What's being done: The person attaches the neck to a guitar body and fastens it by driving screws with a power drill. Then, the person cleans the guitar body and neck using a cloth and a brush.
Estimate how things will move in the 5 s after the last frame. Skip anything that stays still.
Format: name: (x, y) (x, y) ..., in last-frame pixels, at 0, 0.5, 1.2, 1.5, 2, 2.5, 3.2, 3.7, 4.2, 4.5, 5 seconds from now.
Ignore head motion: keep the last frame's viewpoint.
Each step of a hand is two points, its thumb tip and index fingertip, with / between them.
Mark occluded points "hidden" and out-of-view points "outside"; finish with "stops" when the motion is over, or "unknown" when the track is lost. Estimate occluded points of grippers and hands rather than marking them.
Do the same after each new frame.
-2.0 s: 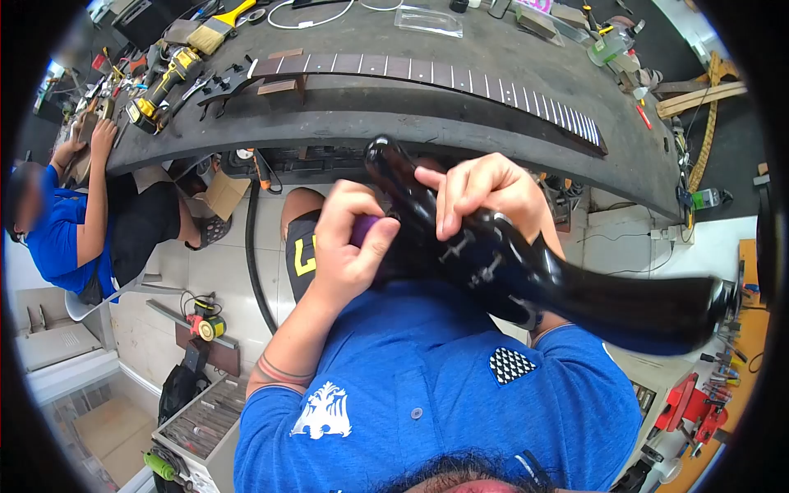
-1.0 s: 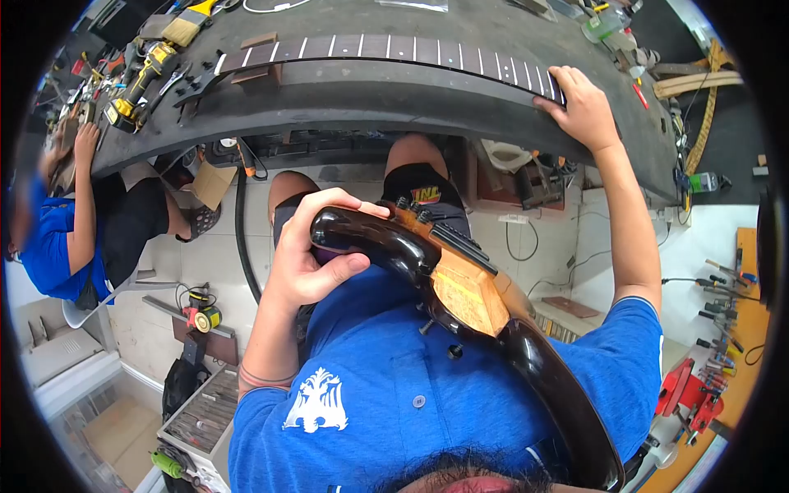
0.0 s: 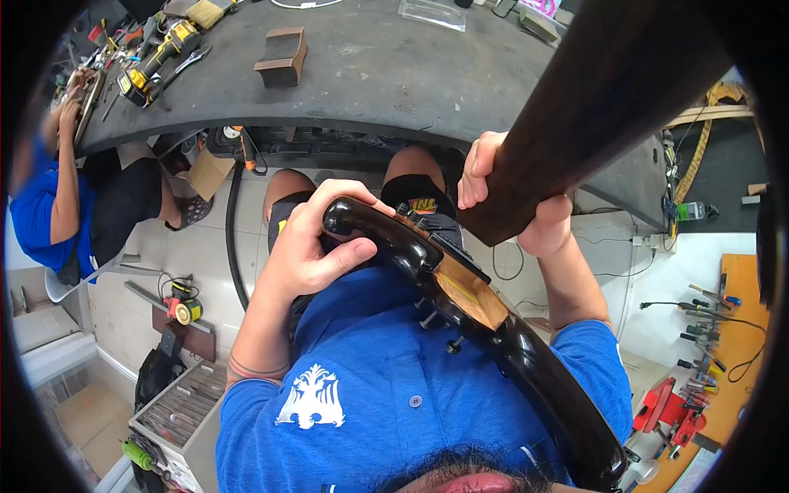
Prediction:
glossy dark guitar body: (469, 314) (473, 309) (478, 309) (485, 312) (504, 287) (515, 289) (560, 317) (542, 302) (540, 305) (538, 303) (537, 277)
dark wooden guitar neck: (604, 92) (651, 181) (667, 212) (690, 203) hidden (671, 73) outside (580, 23) (604, 33) (559, 17) hidden
purple cloth: hidden hidden hidden hidden (376, 215) (358, 225) outside outside outside outside (456, 39)
left hand: (375, 249)/(371, 194) (381, 245)/(375, 191) (383, 237)/(375, 189) (388, 229)/(380, 185) (408, 188)/(401, 161) (414, 187)/(403, 161) unknown
right hand: (572, 214)/(473, 170) (687, 294)/(548, 183) (656, 319)/(519, 225) (657, 301)/(515, 226) (648, 238)/(499, 190) (635, 245)/(489, 183) (647, 237)/(481, 182) (504, 237)/(459, 260) (496, 227)/(467, 246) (487, 239)/(469, 243) (529, 214)/(477, 240)

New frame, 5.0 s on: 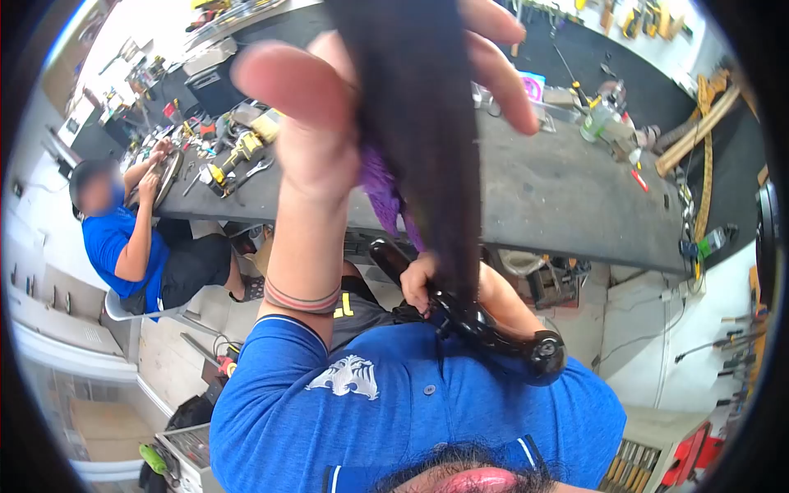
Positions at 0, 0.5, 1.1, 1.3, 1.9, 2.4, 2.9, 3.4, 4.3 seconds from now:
glossy dark guitar body: (469, 327) (472, 318) (452, 304) (437, 297) (456, 279) (464, 297) (468, 306) (464, 306) (453, 302)
dark wooden guitar neck: (413, 92) (583, 185) (578, 176) (557, 168) (512, 131) (524, 150) (538, 166) (534, 166) (529, 186)
purple cloth: (382, 191) (304, 251) (313, 138) stops
yellow and black cordless drill: (234, 158) (234, 158) (236, 158) (237, 157) (209, 241) (341, 350) (353, 352) (349, 354) (359, 388)
left hand: (250, 59)/(475, 18) (272, 180)/(281, 197) (242, 163)/(236, 140) (241, 155)/(232, 141) (209, 237)/(226, 217) (355, 354)/(343, 308) (367, 372)/(358, 312) (361, 354)/(360, 309) (354, 349)/(374, 357)
right hand: (444, 282)/(430, 305) (493, 292)/(463, 295) (483, 232)/(453, 288) (462, 242)/(447, 279) (467, 251)/(450, 248) (486, 264)/(458, 259) (484, 278)/(464, 267) (482, 282)/(456, 269) (463, 275)/(433, 277)

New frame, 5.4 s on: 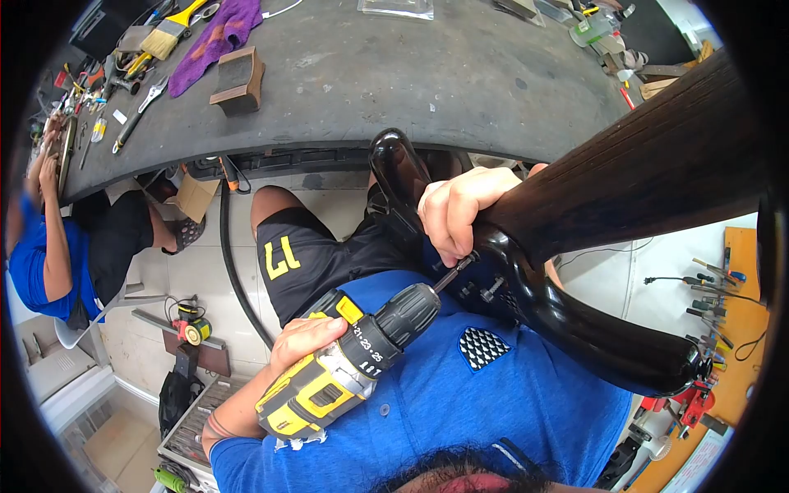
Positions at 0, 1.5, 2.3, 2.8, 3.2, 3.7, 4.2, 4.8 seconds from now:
glossy dark guitar body: (505, 281) (495, 264) (493, 263) (492, 276) (491, 282) (491, 281) (493, 269) (494, 268)
dark wooden guitar neck: (660, 160) (657, 105) (636, 100) (649, 111) (651, 122) (651, 119) (631, 96) (629, 97)
left hand: (332, 352)/(349, 335) (313, 339)/(356, 329) (345, 353)/(344, 309) (315, 344)/(340, 341) (325, 358)/(340, 335) (341, 370)/(339, 330) (324, 356)/(337, 317) (347, 340)/(319, 289)
right hand: (544, 167)/(466, 253) (524, 110)/(490, 235) (519, 105)/(485, 229) (512, 124)/(470, 251) (518, 134)/(464, 256) (510, 131)/(461, 255) (514, 122)/(463, 248) (510, 123)/(465, 245)

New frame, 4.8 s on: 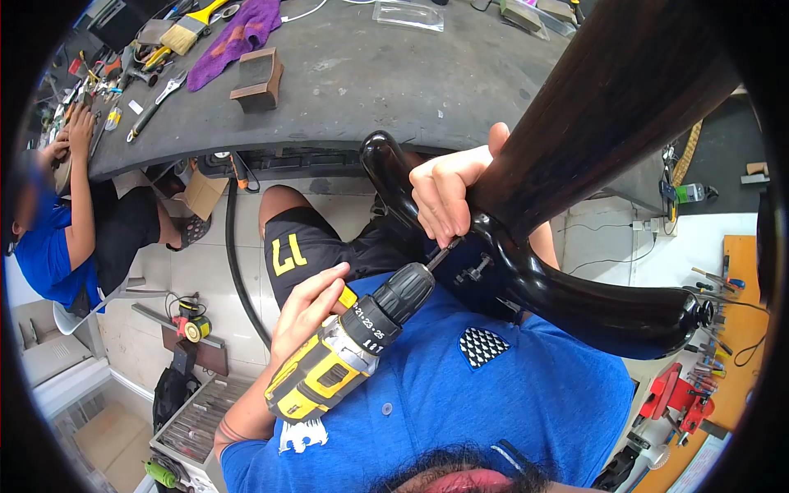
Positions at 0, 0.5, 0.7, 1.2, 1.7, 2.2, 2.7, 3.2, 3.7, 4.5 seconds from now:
glossy dark guitar body: (496, 269) (483, 256) (492, 258) (446, 293) (446, 293) (446, 293) (446, 293) (446, 293) (446, 293) (500, 260)
dark wooden guitar neck: (610, 92) (603, 80) (669, 105) (612, 484) (612, 484) (612, 484) (612, 484) (612, 484) (612, 484) (725, 157)
yellow and black cordless drill: (335, 355) (301, 354) (200, 295) (259, 118) (401, 118) (492, 187) (505, 211) (525, 220) (531, 163) (208, 274)
left hand: (352, 329)/(330, 273) (292, 329)/(287, 301) (229, 274)/(222, 247) (324, 60)/(332, 38) (424, 91)/(359, 5) (493, 142)/(538, 94) (510, 178)/(570, 136) (544, 185)/(625, 162) (532, 210)/(583, 77) (243, 281)/(179, 214)
right hand: (510, 122)/(469, 232) (507, 149)/(473, 192) (529, 145)/(488, 203) (577, 226)/(523, 251) (552, 155)/(542, 81) (523, 231)/(522, 81) (645, 159)/(535, 96) (686, 212)/(602, 104) (659, 259)/(642, 126) (568, 310)/(507, 244)

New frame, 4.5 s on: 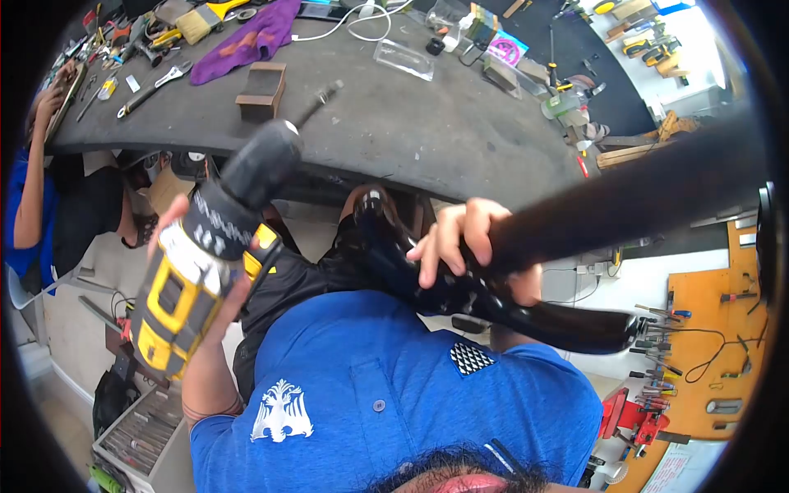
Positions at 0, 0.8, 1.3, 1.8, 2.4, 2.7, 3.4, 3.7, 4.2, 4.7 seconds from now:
glossy dark guitar body: (456, 290) (459, 267) (453, 273) (446, 284) (450, 292) (437, 283) (387, 345) (389, 354) (425, 334) (417, 302)
dark wooden guitar neck: (641, 197) (524, 114) (525, 133) (506, 142) (535, 137) (547, 130) (221, 46) (192, 96) (232, 35) (356, 42)
yellow and black cordless drill: (203, 265) (322, 333) (320, 332) (316, 365) (318, 371) (290, 342) (252, 362) (254, 367) (268, 371) (258, 361)
left hand: (242, 276)/(181, 200) (336, 333)/(329, 282) (325, 319)/(329, 288) (308, 309)/(342, 331) (309, 323)/(326, 332) (283, 297)/(311, 297) (289, 371)/(265, 324) (289, 377)/(270, 331) (304, 373)/(285, 324) (290, 368)/(272, 324)
right hand: (528, 312)/(482, 262) (525, 198)/(462, 184) (531, 208)/(461, 189) (550, 220)/(445, 203) (560, 228)/(457, 210) (512, 170)/(437, 199) (415, 211)/(356, 216) (419, 221)/(372, 225) (424, 205)/(386, 209) (435, 185)/(382, 213)

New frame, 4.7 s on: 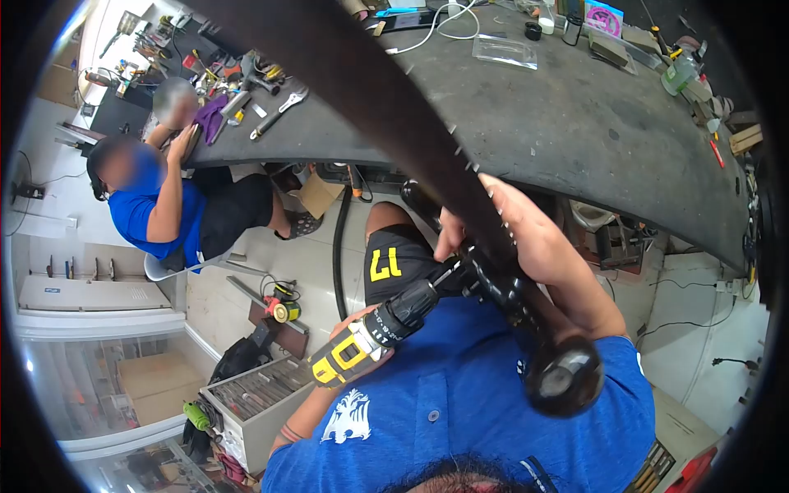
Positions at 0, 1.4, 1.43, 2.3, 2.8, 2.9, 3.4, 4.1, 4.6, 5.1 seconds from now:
glossy dark guitar body: (518, 308) (517, 351) (517, 351) (517, 351) (517, 351) (517, 351) (550, 306) (555, 269) (551, 276) (545, 285)
dark wooden guitar neck: (351, 80) (175, 388) (175, 388) (175, 388) (175, 388) (175, 388) outside (539, 115) (541, 116) (536, 123)
yellow and black cordless drill: (364, 341) (462, 132) (463, 131) (503, 141) (505, 132) (476, 109) (226, 272) (398, 345) (395, 343) (386, 356)
left hand: (392, 353)/(383, 311) (489, 158)/(457, 82) (490, 157)/(458, 81) (514, 139)/(511, 58) (508, 131)/(544, 60) (454, 93)/(483, 28) (253, 273)/(217, 235) (418, 348)/(406, 307) (416, 342)/(399, 305) (399, 342)/(406, 331)
right hand: (490, 187)/(449, 217) (621, 126)/(483, 47) (619, 120)/(485, 46) (629, 83)/(523, 37) (585, 68)/(529, 51) (590, 102)/(559, 51) (547, 265)/(519, 268) (585, 179)/(541, 213) (581, 180)/(533, 219) (555, 196)/(519, 228)

